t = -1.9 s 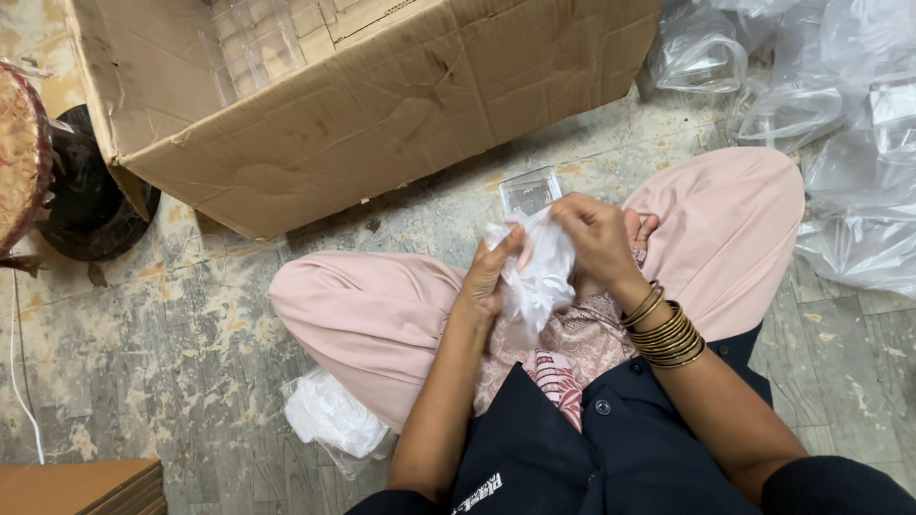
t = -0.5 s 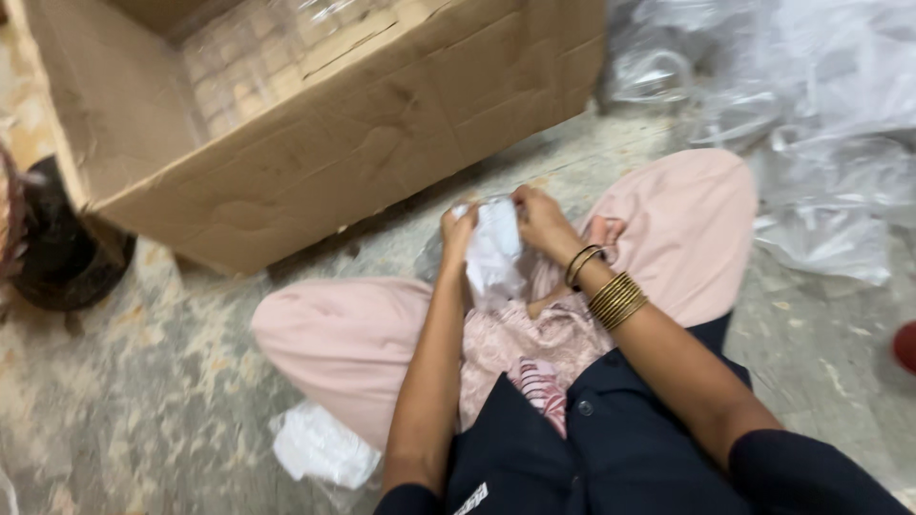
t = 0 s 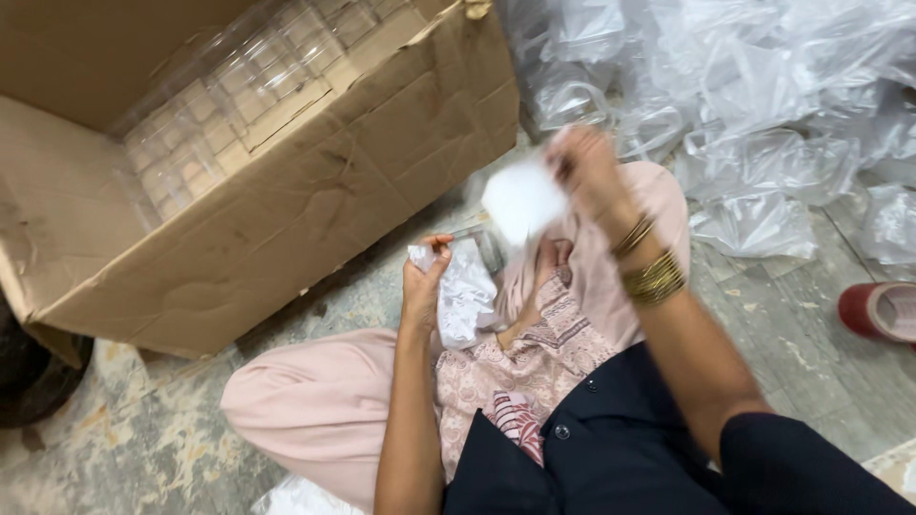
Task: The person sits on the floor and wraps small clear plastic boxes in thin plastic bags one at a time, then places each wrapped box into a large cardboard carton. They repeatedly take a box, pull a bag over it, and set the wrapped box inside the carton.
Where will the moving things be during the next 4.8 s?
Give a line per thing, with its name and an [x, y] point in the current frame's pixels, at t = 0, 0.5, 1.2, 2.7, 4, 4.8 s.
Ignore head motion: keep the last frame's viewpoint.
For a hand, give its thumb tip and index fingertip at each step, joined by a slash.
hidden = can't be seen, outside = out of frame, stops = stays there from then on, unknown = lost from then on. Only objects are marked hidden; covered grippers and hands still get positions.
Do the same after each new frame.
bunch of thin plastic bags: [461, 293] [496, 287] [499, 279] [473, 278] [446, 284] [502, 279]
small clear plastic box: [522, 200] [548, 181] [602, 140] stops
small clear plastic box: [479, 246] [479, 246] [479, 246] [479, 246] [504, 244] [589, 167]
left hand: [451, 257]/[451, 238] [472, 270]/[472, 231] [482, 240]/[481, 236] [490, 265]/[485, 260] [464, 236]/[464, 239] [470, 246]/[479, 232]

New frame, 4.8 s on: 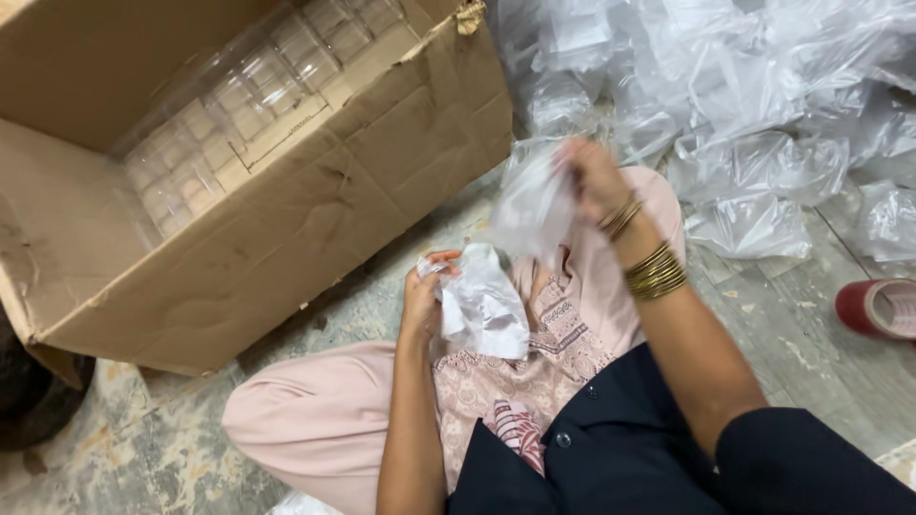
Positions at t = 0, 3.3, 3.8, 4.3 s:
bunch of thin plastic bags: [479, 303] [152, 157] [166, 179] [264, 199]
stack of clear plastic boxes: hidden [258, 134] [261, 152] [410, 155]
left hand: [445, 270]/[454, 255] [273, 158]/[244, 134] [291, 180]/[243, 138] [431, 220]/[375, 144]

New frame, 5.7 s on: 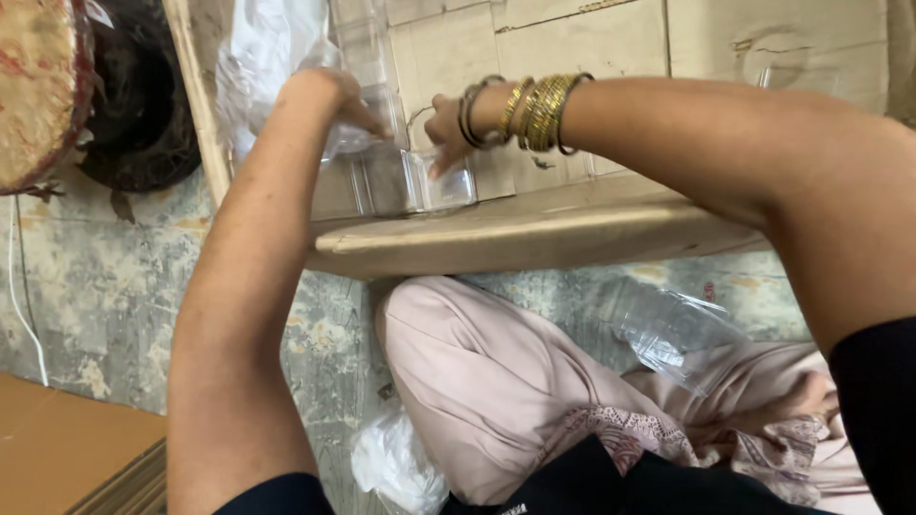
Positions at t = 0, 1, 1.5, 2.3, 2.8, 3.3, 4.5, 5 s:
bunch of thin plastic bags: [272, 64] [301, 87] [313, 111] [561, 288] [611, 428] [680, 482] outside [741, 512]
stack of clear plastic boxes: [422, 183] [398, 168] [659, 68] [860, 332] [758, 335] [813, 416] [822, 422] [822, 422]
left hand: [388, 138]/[348, 106] [424, 121]/[374, 108] [433, 127]/[379, 115] [662, 359]/[710, 306] [658, 387]/[655, 350] [696, 461]/[709, 428] [760, 464]/[741, 461] [767, 463]/[755, 441]
right hand: [426, 186]/[444, 141] [373, 179]/[412, 120] [669, 97]/[674, 4] outside/[885, 285] [800, 372]/[784, 317] [815, 456]/[908, 437] [802, 507]/[803, 488] [819, 484]/[808, 464]

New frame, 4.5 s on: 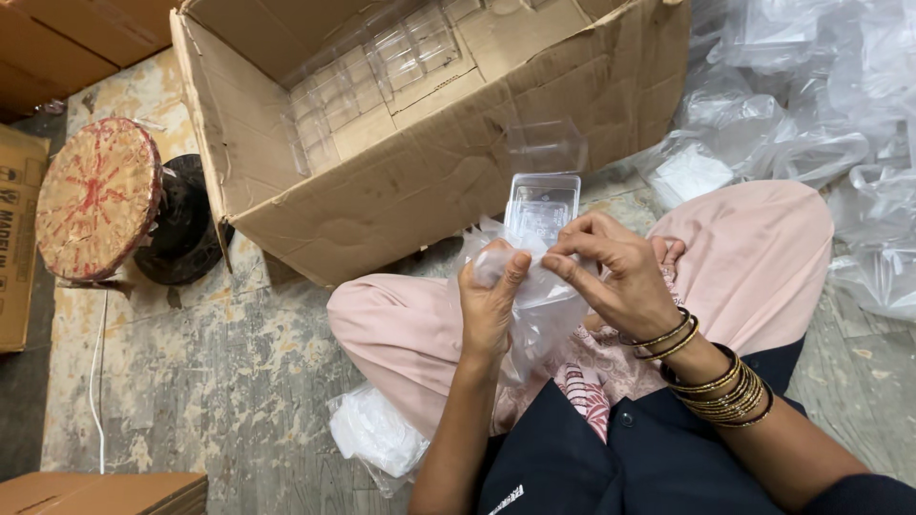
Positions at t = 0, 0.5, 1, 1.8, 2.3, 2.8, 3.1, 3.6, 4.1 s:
bunch of thin plastic bags: [530, 308] [538, 307] [544, 316] [438, 271] [481, 259] [497, 240] [509, 256] [621, 241] [634, 257]
small clear plastic box: hidden hidden hidden [551, 216] [539, 225] [547, 230] [569, 250] [869, 66] hidden
left hand: [525, 253]/[522, 265] [530, 251]/[528, 246] [539, 264]/[541, 258] [530, 197]/[510, 182] [509, 202]/[523, 202] [524, 228]/[522, 234] [572, 254]/[574, 246] [603, 236]/[612, 194] [618, 212]/[623, 223]
right hand: [550, 263]/[552, 253] [566, 248]/[563, 243] [581, 239]/[580, 238] [582, 194]/[562, 175] [574, 214]/[553, 180] [572, 230]/[562, 214] [626, 228]/[612, 230] [883, 72]/[908, 52] [656, 209]/[654, 209]

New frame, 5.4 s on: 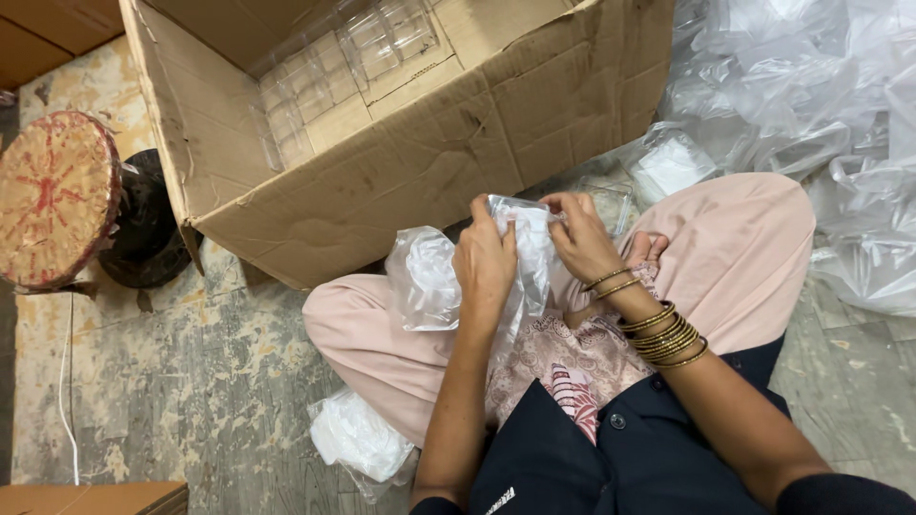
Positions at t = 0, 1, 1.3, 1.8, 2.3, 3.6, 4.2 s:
bunch of thin plastic bags: [426, 275] [450, 280] [469, 257] [504, 251] [557, 268] [552, 284] [441, 255]
small clear plastic box: [524, 232] [520, 232] [525, 246] [576, 246] [875, 47] hidden hidden
small clear plastic box: hidden hidden hidden hidden [541, 214] [541, 214] [540, 234]
left hand: [511, 219]/[484, 198] [493, 205]/[504, 218] [506, 217]/[513, 219] [557, 228]/[561, 217] [541, 248]/[554, 210] [552, 252]/[551, 247] [540, 231]/[521, 194]
right hand: [556, 222]/[547, 201] [543, 201]/[531, 189] [553, 228]/[541, 217] [606, 232]/[589, 204] outside [588, 224]/[579, 229] [569, 254]/[572, 228]

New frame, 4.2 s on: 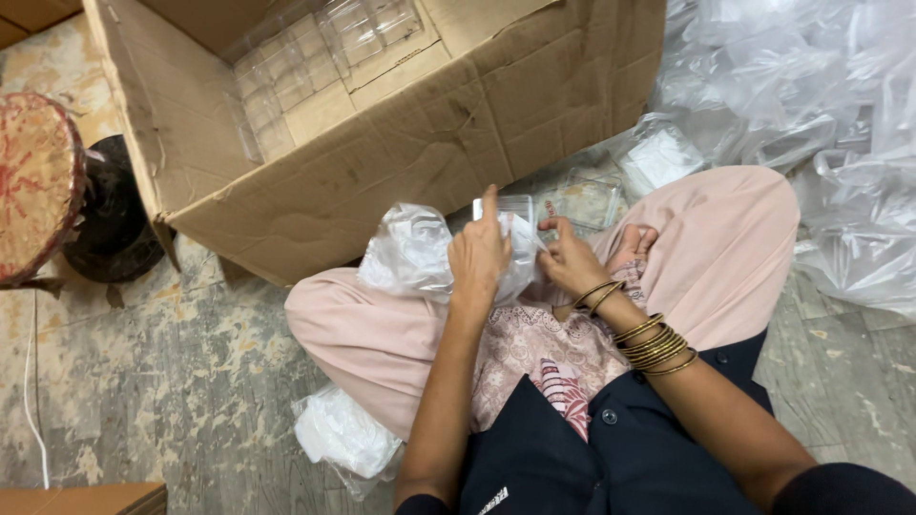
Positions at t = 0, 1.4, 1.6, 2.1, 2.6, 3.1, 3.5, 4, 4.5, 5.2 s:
bunch of thin plastic bags: [408, 253] [470, 245] [523, 238] [525, 249] [536, 249] [518, 246] [508, 254] [482, 277] [481, 276] [443, 261]
small clear plastic box: [508, 232] [566, 187] hidden hidden hidden hidden hidden hidden hidden hidden
thin clear plastic bag: hidden hidden hidden hidden hidden hidden hidden [584, 246] [553, 259] [530, 251]
left hand: [508, 228]/[489, 191] [525, 221]/[530, 209] [513, 241]/[514, 202] [537, 230]/[533, 211] [530, 226]/[524, 225] [535, 229]/[531, 227] [536, 228]/[531, 232] [526, 233]/[521, 247] [526, 245]/[526, 247] [520, 214]/[502, 208]
right hand: [538, 251]/[542, 225] [636, 162]/[633, 171] [855, 31]/[857, 31] [575, 226]/[567, 193] [562, 222]/[559, 224] [563, 226]/[559, 224] [554, 238]/[551, 233] [608, 185]/[596, 198] [587, 199]/[581, 203] [543, 240]/[543, 220]

